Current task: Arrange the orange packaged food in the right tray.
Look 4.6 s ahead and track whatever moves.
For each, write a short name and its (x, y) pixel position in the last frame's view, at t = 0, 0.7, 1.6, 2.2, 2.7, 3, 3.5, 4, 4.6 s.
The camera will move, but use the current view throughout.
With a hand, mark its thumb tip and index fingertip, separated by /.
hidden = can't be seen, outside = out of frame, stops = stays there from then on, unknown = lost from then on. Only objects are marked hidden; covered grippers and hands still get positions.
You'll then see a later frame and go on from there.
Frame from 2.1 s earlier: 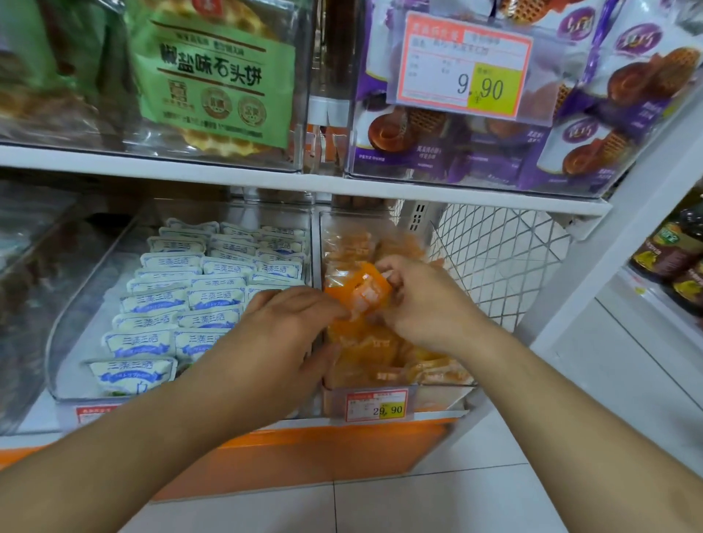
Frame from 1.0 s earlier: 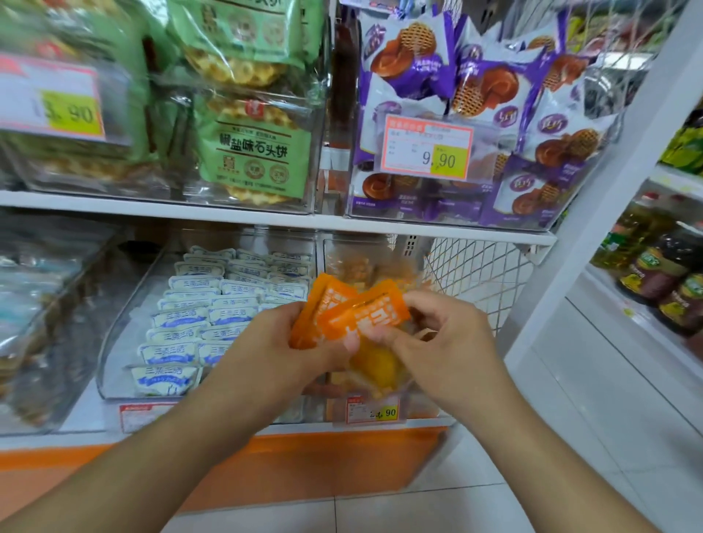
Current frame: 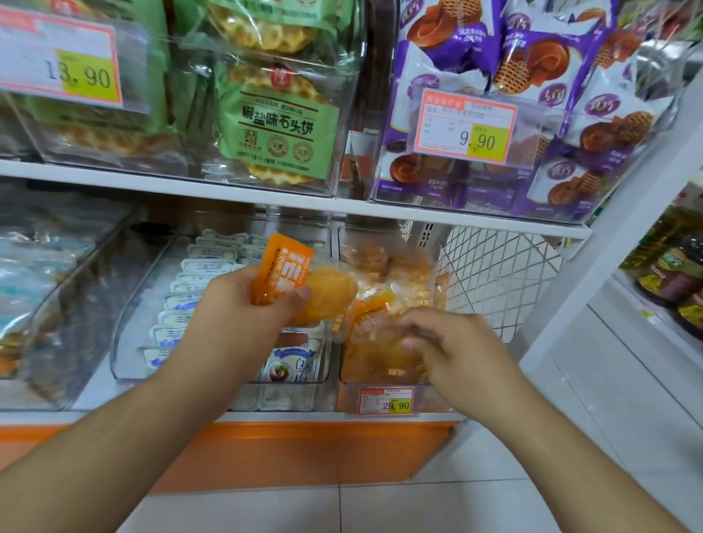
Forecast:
orange dried mango packet: (308, 286) (367, 302) (371, 355) hidden hidden hidden hidden hidden hidden
orange dried mango packet: (373, 304) (373, 304) (373, 304) (379, 326) (389, 294) (387, 304) (376, 350) hidden hidden
left hand: (305, 286)/(305, 284) (350, 311)/(359, 303) (348, 378)/(378, 319) (349, 379)/(383, 344) (347, 353)/(376, 325) (376, 316)/(357, 274) (346, 349)/(359, 292) (373, 378)/(380, 306) (374, 383)/(389, 327)
right hand: (404, 339)/(389, 332) (405, 307)/(403, 304) (393, 357)/(370, 355) (405, 317)/(395, 309) (430, 273)/(428, 266) (433, 288)/(434, 280) (394, 344)/(385, 346) (424, 298)/(406, 287) (385, 316)/(389, 306)

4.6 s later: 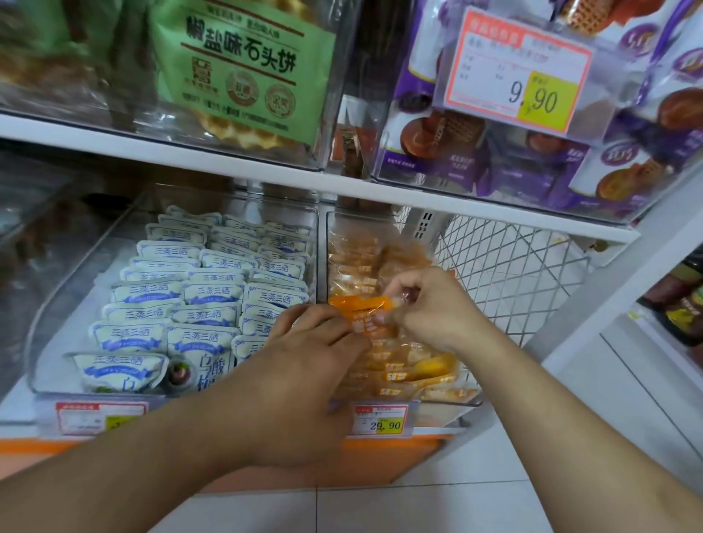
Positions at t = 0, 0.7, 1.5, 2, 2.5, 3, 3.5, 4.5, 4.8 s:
orange dried mango packet: (365, 315) (350, 315) (290, 297) (307, 304) (417, 288) (367, 352) (363, 343) hidden hidden
orange dried mango packet: hidden (341, 248) (374, 353) (366, 357) (379, 359) hidden hidden hidden hidden
orange dried mango packet: hidden hidden (386, 309) (386, 309) (386, 309) (386, 309) (386, 309) (436, 287) (416, 315)
left hand: (362, 406)/(383, 337) (354, 328)/(346, 299) (307, 304)/(299, 289) (301, 292)/(311, 291) (317, 313)/(323, 281) (321, 344)/(324, 285) (353, 355)/(353, 285) (378, 375)/(380, 327) (389, 342)/(383, 291)
right hand: (376, 319)/(382, 308) (384, 301)/(396, 279) (392, 342)/(367, 327) (391, 345)/(370, 333) (449, 294)/(454, 279) (389, 346)/(375, 333) (397, 329)/(362, 330) (451, 284)/(449, 273) (428, 291)/(429, 273)

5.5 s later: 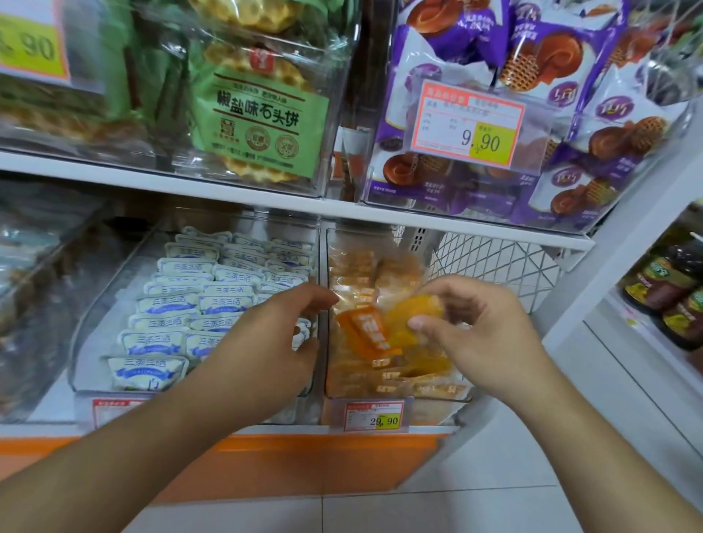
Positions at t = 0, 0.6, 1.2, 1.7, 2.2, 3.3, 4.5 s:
orange dried mango packet: (390, 327) (368, 346) hidden hidden hidden hidden hidden
orange dried mango packet: hidden hidden hidden (381, 321) (372, 319) (396, 297) (370, 340)
left hand: (317, 335)/(341, 297) (348, 356)/(358, 303) (384, 348)/(368, 291) (382, 363)/(365, 341) (380, 378)/(383, 340) (373, 323)/(370, 281) (350, 353)/(358, 295)
right hand: (410, 318)/(416, 306) (370, 353)/(365, 366) (387, 333)/(391, 323) (420, 306)/(412, 319) (377, 307)/(371, 302) (420, 288)/(411, 285) (391, 345)/(378, 344)

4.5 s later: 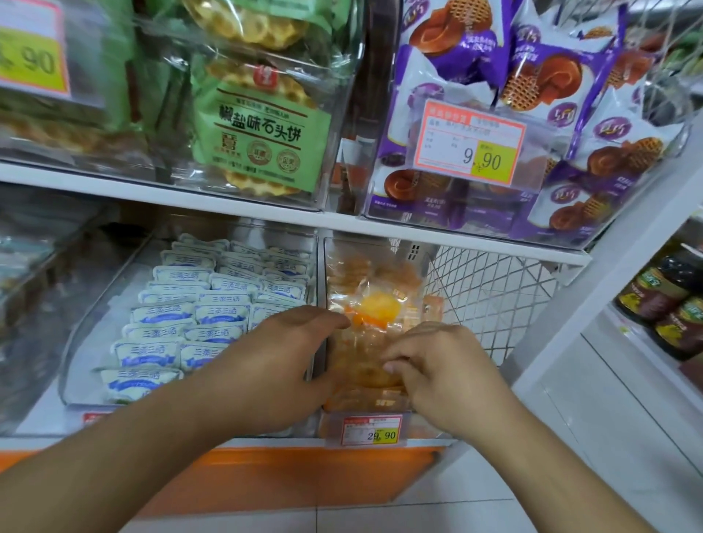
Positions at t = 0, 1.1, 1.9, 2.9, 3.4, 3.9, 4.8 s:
orange dried mango packet: hidden (389, 319) (432, 372) (426, 365) (426, 365) (426, 365) hidden
orange dried mango packet: (377, 306) (377, 306) (377, 306) (379, 306) (387, 317) (411, 315) (370, 356)
left hand: (347, 367)/(356, 307) (362, 336)/(365, 270) (373, 389)/(375, 337) (374, 387)/(379, 341) (375, 389)/(379, 343) (378, 348)/(373, 290) (352, 345)/(362, 321)
right hand: (389, 357)/(376, 357) (420, 308)/(410, 307) (449, 351)/(443, 355) (406, 318)/(390, 312) (411, 331)/(395, 330) (452, 299)/(444, 292) (388, 345)/(370, 347)

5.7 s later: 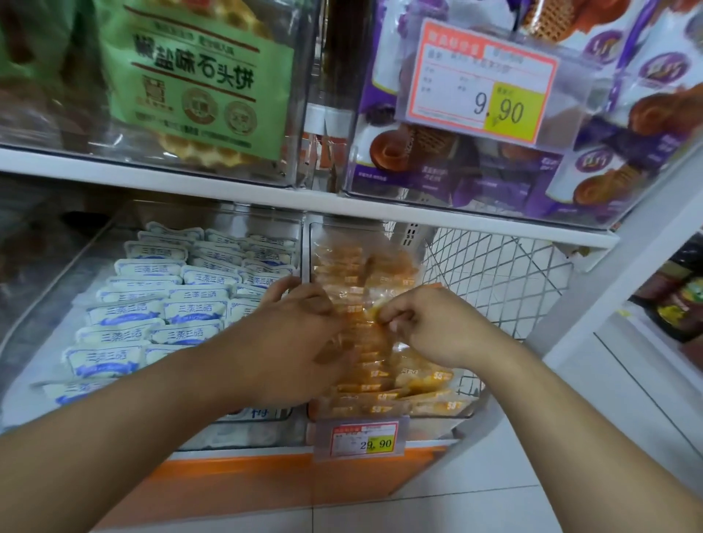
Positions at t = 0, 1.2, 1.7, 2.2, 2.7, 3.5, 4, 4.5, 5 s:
orange dried mango packet: (387, 314) (440, 303) (410, 362) (441, 358) (420, 353) (410, 355) (410, 355) hidden hidden
orange dried mango packet: (434, 306) (434, 306) (434, 306) (434, 306) (434, 306) (430, 310) (436, 300) (382, 311) (363, 276)
left hand: (357, 352)/(332, 352) (357, 361)/(358, 332) (354, 363)/(362, 328) (354, 367)/(359, 331) (354, 368)/(356, 331) (353, 363)/(349, 330) (357, 360)/(351, 330) (408, 362)/(390, 278) (358, 299)/(353, 281)
right hand: (395, 322)/(377, 319) (461, 276)/(453, 271) (441, 362)/(435, 367) (475, 349)/(435, 326) (460, 348)/(439, 333) (429, 291)/(444, 269) (465, 283)/(448, 277) (404, 295)/(405, 281) (403, 310)/(421, 311)

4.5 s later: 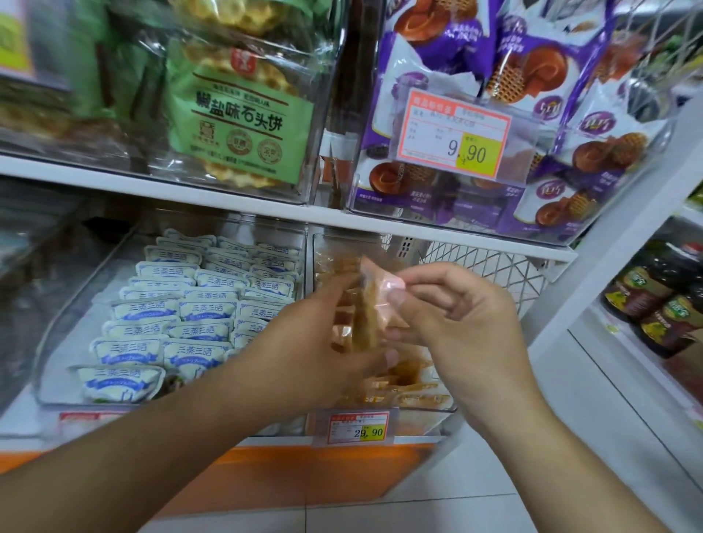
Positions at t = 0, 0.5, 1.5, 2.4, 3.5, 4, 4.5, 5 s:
orange dried mango packet: (377, 308) (360, 279) hidden hidden hidden hidden hidden hidden
orange dried mango packet: hidden hidden (382, 310) (400, 298) hidden hidden hidden hidden
left hand: (398, 353)/(384, 282) (356, 300)/(352, 284) (371, 358)/(353, 331) (370, 373)/(363, 337) (363, 375)/(358, 340) (360, 374)/(359, 343) (363, 375)/(358, 345) (369, 357)/(361, 309)
right hand: (396, 297)/(397, 284) (395, 310)/(411, 311) (417, 321)/(397, 292) (443, 292)/(431, 291) (380, 292)/(365, 285) (387, 283)/(384, 283) (360, 296)/(347, 301) (387, 317)/(365, 313)

